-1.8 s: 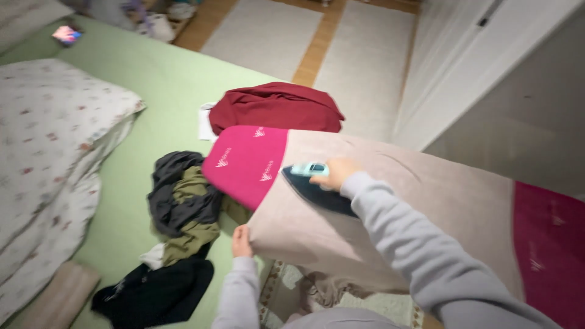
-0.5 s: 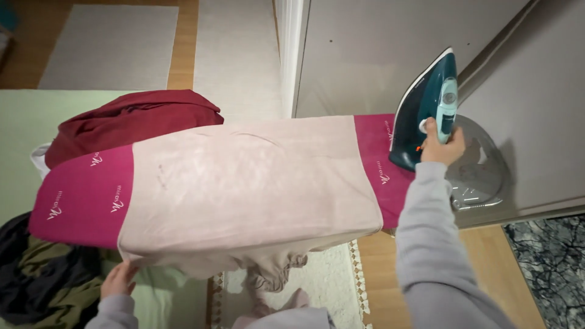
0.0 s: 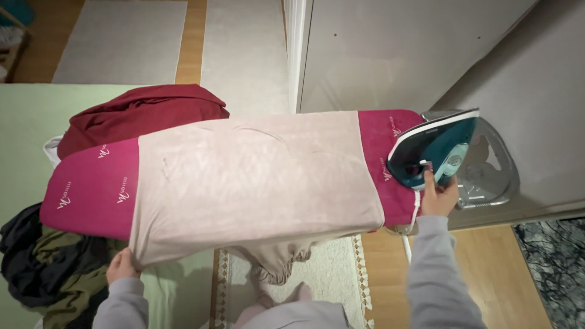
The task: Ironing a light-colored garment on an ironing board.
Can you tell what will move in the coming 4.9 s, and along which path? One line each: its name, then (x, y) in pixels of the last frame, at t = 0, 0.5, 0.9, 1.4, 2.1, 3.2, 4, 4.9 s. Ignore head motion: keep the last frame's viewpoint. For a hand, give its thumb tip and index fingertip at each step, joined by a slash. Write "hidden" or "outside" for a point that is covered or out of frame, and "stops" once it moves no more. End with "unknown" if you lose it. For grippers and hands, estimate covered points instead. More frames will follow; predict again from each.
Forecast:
pale pinkish-beige garment: (256, 185) (254, 194) (255, 214) (263, 229) (252, 183) (249, 179) (250, 185) (255, 185)
left hand: (127, 245)/(131, 246) (131, 262)/(136, 262) (130, 318)/(140, 313) outside (132, 238)/(129, 240) (148, 244)/(155, 246) (130, 240)/(133, 240) (142, 150)/(130, 143)
right hand: (429, 171)/(443, 163) (384, 225)/(383, 228) (401, 286)/(394, 285) outside (369, 218)/(371, 222) (373, 226)/(371, 230) (385, 226)/(383, 227) (335, 115)/(343, 110)

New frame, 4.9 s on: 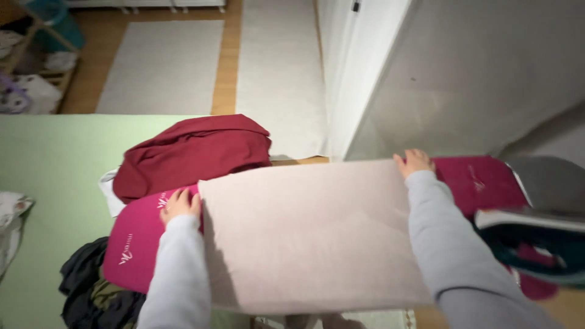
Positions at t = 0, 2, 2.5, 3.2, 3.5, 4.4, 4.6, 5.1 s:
teal and white steam iron: (535, 245) (535, 245) (535, 245) (537, 239) (520, 215) (242, 284) (223, 285) (235, 277)
pale pinkish-beige garment: (311, 236) (309, 227) (313, 227) (325, 233) (336, 235) (321, 220) (317, 220) (314, 226)
right hand: (397, 159)/(405, 154) (467, 272)/(474, 276) (472, 295)/(472, 295) (514, 251)/(550, 246) (511, 214)/(538, 207) (257, 278)/(274, 251) (234, 276)/(253, 249) (247, 266)/(266, 243)

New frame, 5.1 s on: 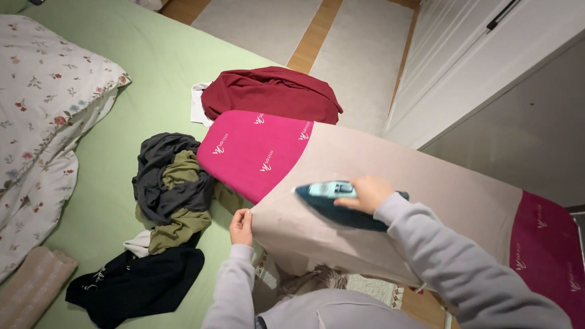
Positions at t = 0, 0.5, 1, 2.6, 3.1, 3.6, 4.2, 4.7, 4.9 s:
teal and white steam iron: (346, 203) (347, 170) (369, 150) (527, 306) (522, 212) (506, 262) (504, 201) (446, 206) (435, 183)
pale pinkish-beige garment: (384, 201) (381, 202) (379, 207) hidden hidden hidden (367, 213) (375, 216) (376, 214)
right hand: (337, 205)/(354, 193) (341, 171)/(362, 164) (358, 144)/(379, 142) (520, 292)/(539, 310) (527, 196)/(550, 213) (496, 264)/(516, 268) (503, 185)/(526, 195) (440, 196)/(455, 195) (427, 172)/(443, 172)

